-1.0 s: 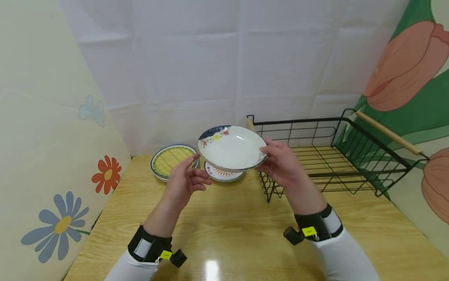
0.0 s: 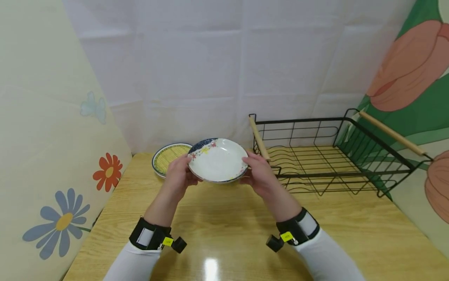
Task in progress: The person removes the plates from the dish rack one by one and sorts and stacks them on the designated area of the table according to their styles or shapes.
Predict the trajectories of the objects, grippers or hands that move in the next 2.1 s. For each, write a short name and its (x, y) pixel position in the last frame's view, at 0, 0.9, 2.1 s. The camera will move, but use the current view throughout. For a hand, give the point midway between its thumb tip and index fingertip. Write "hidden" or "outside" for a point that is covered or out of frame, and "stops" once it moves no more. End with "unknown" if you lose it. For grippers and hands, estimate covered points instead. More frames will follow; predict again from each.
left hand: (204, 157) (215, 156) unknown

